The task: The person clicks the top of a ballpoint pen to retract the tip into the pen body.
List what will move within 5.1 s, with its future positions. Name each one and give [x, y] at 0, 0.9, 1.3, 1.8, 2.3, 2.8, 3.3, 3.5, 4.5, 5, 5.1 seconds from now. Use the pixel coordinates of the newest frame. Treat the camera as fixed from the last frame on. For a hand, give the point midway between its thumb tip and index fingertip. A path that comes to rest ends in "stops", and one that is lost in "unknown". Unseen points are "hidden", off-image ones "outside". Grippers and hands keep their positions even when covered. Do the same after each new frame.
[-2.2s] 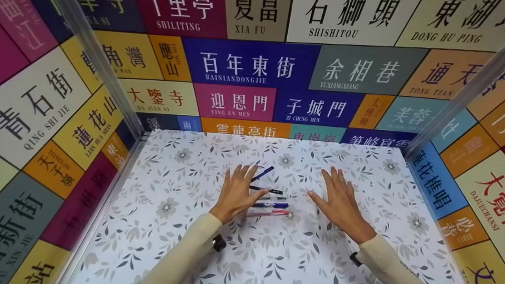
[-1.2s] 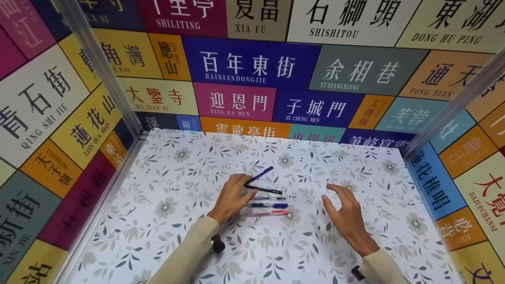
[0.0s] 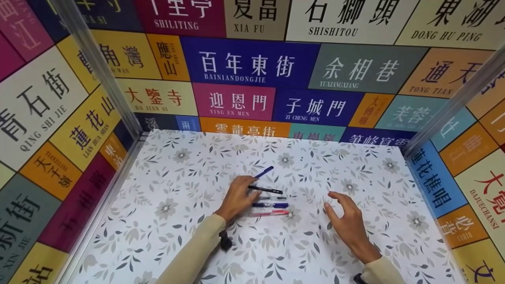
blue ballpoint pen with black grip: [257, 177] [257, 177] [257, 176] [258, 176] [258, 177] [255, 174] [256, 173] [258, 174] [266, 182] [274, 185] [275, 186]
left hand: [263, 182] [260, 174] [262, 174] [262, 175] [261, 174] [259, 173] [260, 173] [261, 174] [270, 181] [277, 184] [278, 185]

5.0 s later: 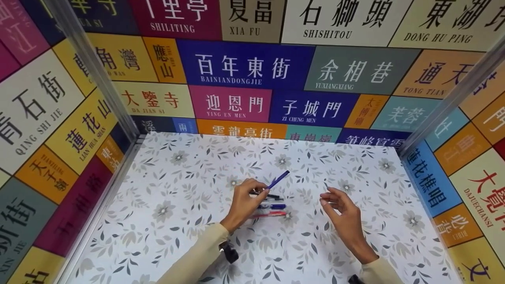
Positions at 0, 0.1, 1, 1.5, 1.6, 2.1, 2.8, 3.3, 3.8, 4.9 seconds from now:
blue ballpoint pen with black grip: [271, 186] [271, 187] [284, 196] [288, 199] [288, 200] [291, 202] [292, 203] [295, 205] [295, 207] [295, 210]
left hand: [274, 185] [275, 186] [287, 195] [291, 198] [291, 199] [293, 202] [295, 204] [298, 208] [298, 208] [300, 211]
right hand: [329, 192] [328, 191] [318, 193] [312, 192] [312, 191] [313, 188] [309, 190] [307, 191] [305, 191] [302, 193]

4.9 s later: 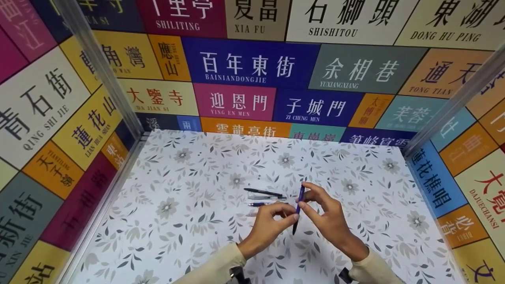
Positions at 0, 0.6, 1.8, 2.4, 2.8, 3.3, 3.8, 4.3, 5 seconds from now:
blue ballpoint pen with black grip: [298, 208] [299, 210] [297, 213] [296, 212] [297, 211] [296, 209] [290, 207] [282, 205] [268, 201]
left hand: [304, 210] [304, 211] [303, 212] [303, 212] [303, 212] [301, 210] [295, 207] [289, 206] [273, 201]

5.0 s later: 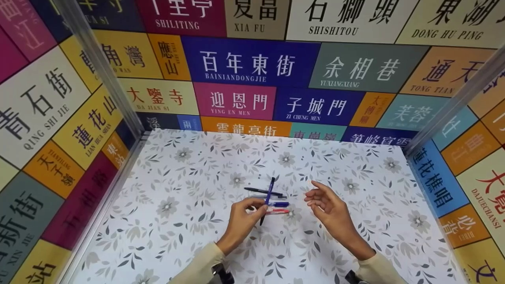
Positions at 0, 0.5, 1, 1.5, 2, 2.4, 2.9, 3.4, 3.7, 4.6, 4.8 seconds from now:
blue ballpoint pen with black grip: [267, 200] [258, 197] [253, 194] [244, 196] [233, 196] [224, 194] [219, 194] stops
left hand: [273, 201] [260, 198] [254, 198] [247, 199] [240, 200] [233, 199] [227, 197] [226, 196] [225, 195] stops
right hand: [315, 190] [316, 194] [319, 197] [323, 198] [327, 200] [331, 201] stops

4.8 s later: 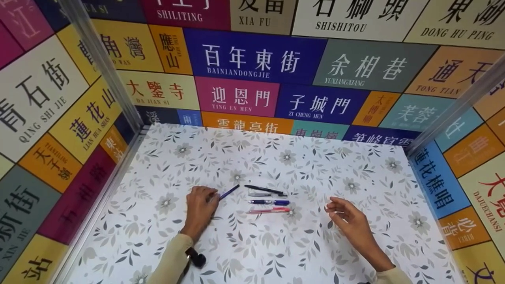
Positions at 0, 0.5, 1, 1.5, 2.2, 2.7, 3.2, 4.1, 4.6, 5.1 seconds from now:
left hand: [224, 190] [230, 189] [240, 189] [247, 188] [256, 185] [261, 185] [267, 184] stops
right hand: [334, 202] [335, 204] [336, 207] [335, 208] [334, 211] [333, 211] [334, 213] [337, 217] stops

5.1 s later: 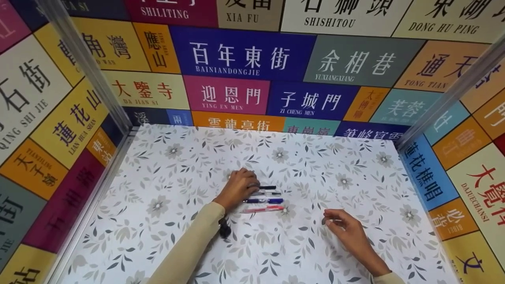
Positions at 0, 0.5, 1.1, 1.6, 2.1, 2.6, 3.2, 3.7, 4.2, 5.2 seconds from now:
black ballpoint pen: [260, 188] [259, 186] [258, 185] [258, 185] [261, 188] [267, 194] [272, 200] [276, 204] [281, 207] [287, 211]
left hand: [264, 184] [264, 184] [262, 182] [262, 184] [266, 186] [272, 192] [278, 197] [282, 201] [288, 203] [294, 206]
right hand: [330, 213] [331, 213] [330, 213] [330, 212] [330, 212] [330, 210] [327, 208] [324, 205] [321, 204] [309, 198]

